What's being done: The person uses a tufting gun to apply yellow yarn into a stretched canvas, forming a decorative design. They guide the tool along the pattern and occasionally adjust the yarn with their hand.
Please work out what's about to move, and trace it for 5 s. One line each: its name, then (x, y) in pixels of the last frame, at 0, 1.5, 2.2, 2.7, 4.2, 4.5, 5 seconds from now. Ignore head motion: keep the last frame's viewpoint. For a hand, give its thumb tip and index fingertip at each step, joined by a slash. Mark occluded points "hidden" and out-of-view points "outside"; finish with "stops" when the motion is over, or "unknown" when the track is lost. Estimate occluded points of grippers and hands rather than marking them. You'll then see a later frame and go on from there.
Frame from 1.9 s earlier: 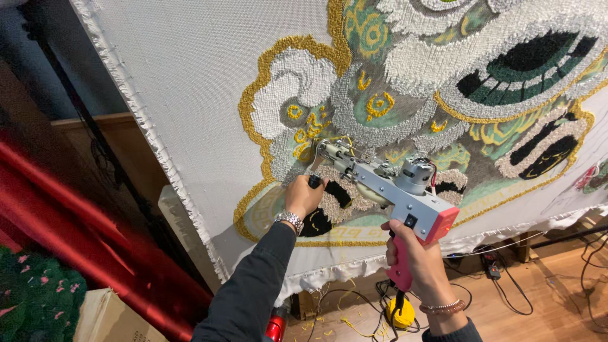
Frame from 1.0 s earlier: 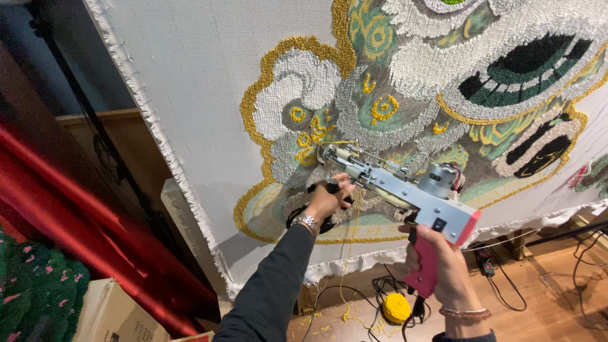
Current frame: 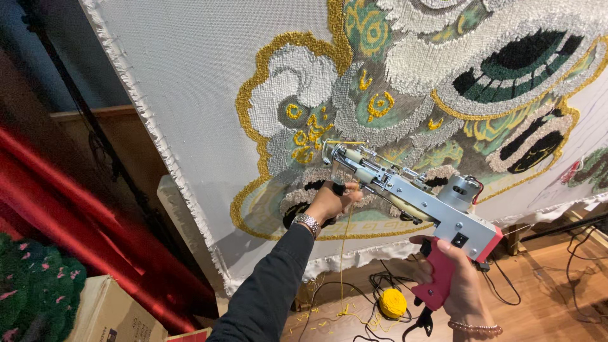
pink and silver tufting gun: (426, 202) (397, 192) (394, 192) (398, 195) (425, 195) (423, 195) (395, 187)
yellow yarn strand: (346, 228) (345, 225) (339, 250) (339, 250) (350, 232) (348, 233) (344, 228)
left hand: (359, 193)/(356, 193) (341, 182)/(338, 186) (333, 174)/(326, 185) (340, 177)/(336, 184) (361, 197)/(360, 199) (360, 197)/(357, 200) (349, 177)/(345, 182)
right hand: (443, 244)/(415, 241) (401, 224)/(389, 224) (393, 223)/(384, 230) (402, 229)/(390, 231) (443, 234)/(416, 238) (442, 233)/(414, 237) (398, 219)/(388, 222)

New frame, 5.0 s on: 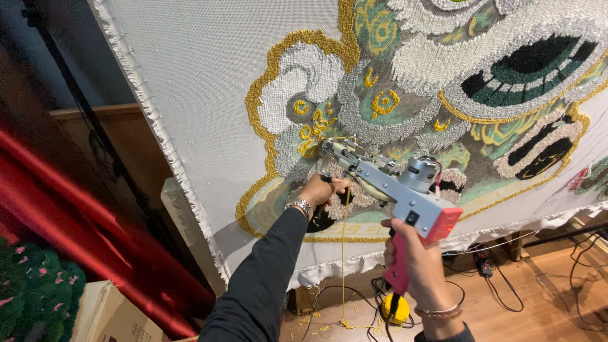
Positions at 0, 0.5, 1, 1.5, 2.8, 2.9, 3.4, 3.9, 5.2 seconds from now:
pink and silver tufting gun: (395, 192) (396, 187) (396, 189) (428, 197) (415, 196) (416, 196) (425, 201) (419, 198) (388, 195)
yellow yarn strand: (344, 233) (345, 251) (345, 251) (362, 222) (344, 238) (344, 237) (352, 239) (350, 235) (353, 245)
left hand: (348, 182)/(344, 187) (344, 173)/(339, 180) (343, 175)/(339, 182) (369, 190)/(368, 187) (355, 200)/(353, 202) (355, 200)/(352, 203) (364, 204)/(360, 205) (363, 199)/(356, 200) (329, 182)/(320, 194)
right hand: (398, 224)/(388, 227) (400, 219)/(391, 228) (402, 223)/(392, 230) (447, 234)/(420, 235) (434, 234)/(411, 238) (434, 234)/(409, 239) (445, 240)/(422, 243) (435, 233)/(410, 239) (391, 228)/(380, 236)

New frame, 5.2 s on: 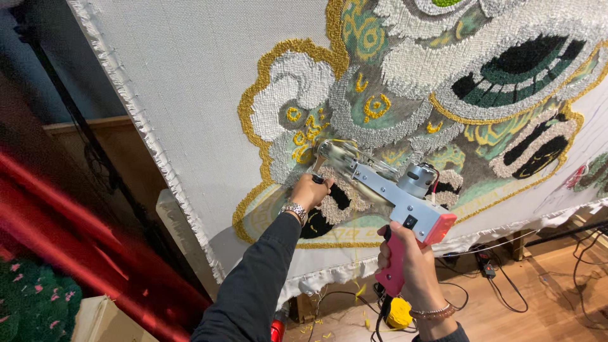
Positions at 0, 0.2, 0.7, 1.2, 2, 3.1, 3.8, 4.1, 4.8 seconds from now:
pink and silver tufting gun: (393, 194) (397, 195) (427, 196) (442, 201) (426, 194) (400, 175) (397, 186) (400, 182) (404, 182)
yellow yarn strand: (355, 252) (355, 252) (355, 230) (364, 232) (350, 236) stops
left hand: (334, 180)/(326, 192) (337, 179)/(329, 192) (368, 187)/(368, 182) (375, 191)/(374, 191) (363, 196)/(362, 200) (328, 172)/(317, 170) (305, 161)/(301, 157) (304, 155)/(303, 155) (308, 159)/(305, 159)
right hand: (396, 226)/(385, 235) (399, 226)/(387, 233) (446, 236)/(425, 239) (465, 245)/(432, 243) (443, 230)/(417, 235) (410, 208)/(394, 216) (393, 221)/(387, 218) (398, 219)/(393, 221) (400, 219)/(394, 221)

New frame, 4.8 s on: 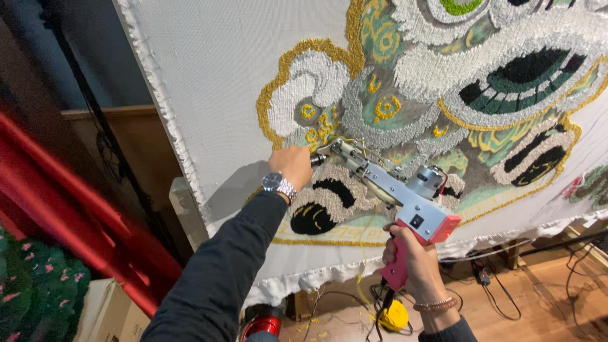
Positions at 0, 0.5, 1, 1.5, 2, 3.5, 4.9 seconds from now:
pink and silver tufting gun: (398, 192) (395, 194) (395, 195) (416, 202) (440, 196) (423, 197) (397, 192)
yellow yarn strand: (363, 252) (363, 252) (363, 252) (363, 252) (363, 238) (342, 245) (347, 281)
left hand: (303, 167)/(300, 166) (301, 171)/(297, 167) (308, 184)/(301, 180) (342, 204)/(335, 198) (373, 189)/(377, 188) (354, 211)/(352, 212) (323, 189)/(315, 186)
right hand: (394, 229)/(388, 230) (392, 231)/(387, 232) (397, 233)/(389, 229) (429, 246)/(418, 235) (457, 249)/(438, 236) (439, 244)/(421, 239) (399, 234)/(389, 235)

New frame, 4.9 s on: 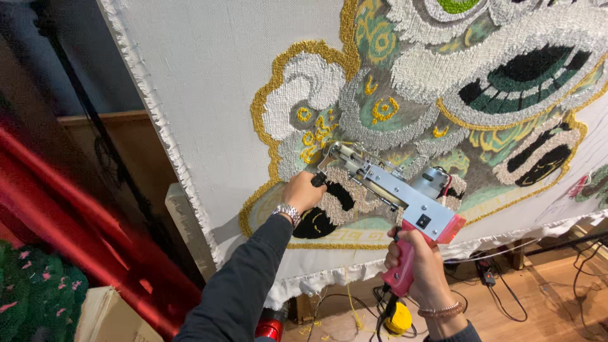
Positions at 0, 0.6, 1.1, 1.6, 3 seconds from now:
pink and silver tufting gun: (401, 191) (400, 196) (418, 199) (471, 202) (361, 237)
yellow yarn strand: (348, 285) (348, 285) (348, 285) (381, 247) (320, 287)
left hand: (326, 188)/(318, 185) (329, 189)/(322, 187) (354, 192)/(346, 192) (394, 200)/(396, 199) (300, 238)/(299, 244)
right hand: (402, 233)/(392, 234) (405, 238)/(400, 236) (430, 243)/(421, 234) (494, 256)/(468, 243) (351, 186)/(340, 153)

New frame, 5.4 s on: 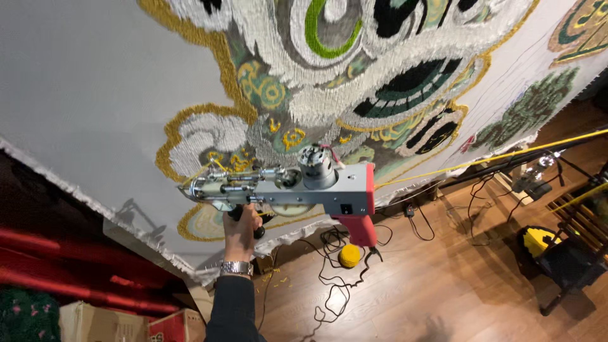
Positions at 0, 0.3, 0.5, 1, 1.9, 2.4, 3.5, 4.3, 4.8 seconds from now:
pink and silver tufting gun: (299, 193) (302, 198) (310, 199) (314, 190) (300, 186) (307, 184) (332, 164) (311, 155) (332, 154)
yellow yarn strand: hidden (504, 122) (497, 88) (409, 159) (297, 238) (318, 235) (320, 228) stops
left hand: (251, 203)/(249, 211) (253, 209)/(252, 218) (256, 211)/(255, 216) (258, 203)/(255, 210) (250, 205)/(247, 210) (254, 201)/(252, 205) (273, 186)/(278, 189) (262, 193)/(267, 193) (281, 191)/(284, 195)

